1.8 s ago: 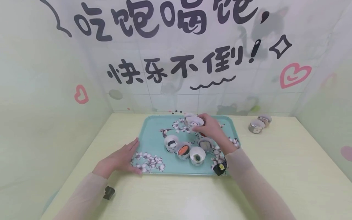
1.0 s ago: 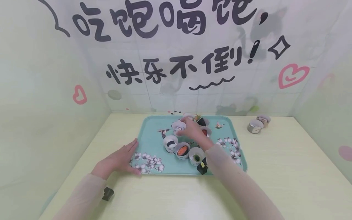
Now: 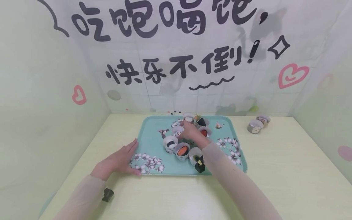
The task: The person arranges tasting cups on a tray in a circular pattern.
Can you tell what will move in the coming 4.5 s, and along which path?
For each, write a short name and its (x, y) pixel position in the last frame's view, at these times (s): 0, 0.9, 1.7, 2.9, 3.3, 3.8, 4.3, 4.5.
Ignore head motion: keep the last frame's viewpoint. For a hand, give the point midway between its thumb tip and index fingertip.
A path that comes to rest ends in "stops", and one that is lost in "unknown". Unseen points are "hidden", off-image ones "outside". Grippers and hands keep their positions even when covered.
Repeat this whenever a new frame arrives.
right hand: (174, 130) (183, 124) (203, 118) (235, 116) (250, 116) (259, 118) (256, 123) (254, 124)

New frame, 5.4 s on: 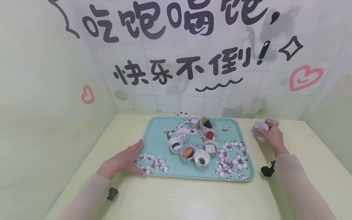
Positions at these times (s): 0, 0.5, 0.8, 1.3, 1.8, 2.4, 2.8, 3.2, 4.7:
white tasting cup with yellow and white piece: (260, 129) (259, 129) (261, 129) (263, 129) (258, 127) (247, 123) (238, 120) (225, 119) (191, 126)
right hand: (256, 126) (256, 126) (257, 127) (258, 127) (254, 124) (243, 120) (233, 118) (220, 117) (187, 124)

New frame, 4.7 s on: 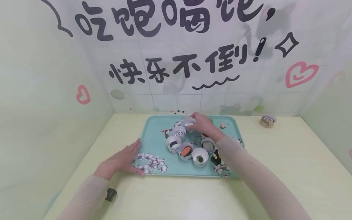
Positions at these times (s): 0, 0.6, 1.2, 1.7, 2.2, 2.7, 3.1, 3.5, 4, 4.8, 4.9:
white tasting cup with swirl-patterned piece: (179, 133) (172, 132) (167, 133) stops
white tasting cup with yellow and white piece: (188, 124) (182, 126) (180, 128) stops
right hand: (184, 123) (179, 124) (177, 125) (186, 118) (206, 110) (235, 109) (256, 108) (267, 111) (268, 115) (265, 119) (264, 119)

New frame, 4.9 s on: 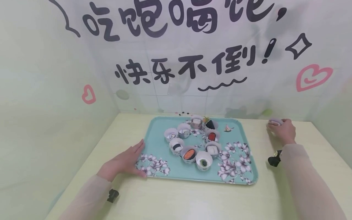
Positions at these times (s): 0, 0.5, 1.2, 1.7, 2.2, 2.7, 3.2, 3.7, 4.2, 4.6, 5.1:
white tasting cup with swirl-patterned piece: (171, 134) (171, 134) (171, 134) (171, 134) (171, 134) (171, 134) (169, 135) (166, 137) (162, 140) stops
white tasting cup with yellow and white piece: (184, 130) (184, 130) (184, 130) (184, 130) (184, 130) (184, 130) (181, 131) (179, 132) (176, 134) stops
tasting cup with red-centered sushi roll: (274, 125) (272, 124) (255, 116) (230, 111) (207, 114) (195, 119) (190, 120) (186, 120) (183, 121) (184, 125) (186, 127)
right hand: (272, 122) (268, 121) (248, 113) (224, 109) (201, 113) (190, 119) (184, 120) (181, 121) (178, 122) stops

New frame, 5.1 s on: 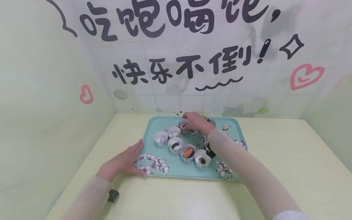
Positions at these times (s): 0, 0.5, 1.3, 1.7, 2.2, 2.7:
left hand: (140, 158) (140, 158) (140, 158) (141, 158) (148, 147) unknown
right hand: (178, 123) (183, 121) (174, 148) (173, 149) (191, 149) unknown

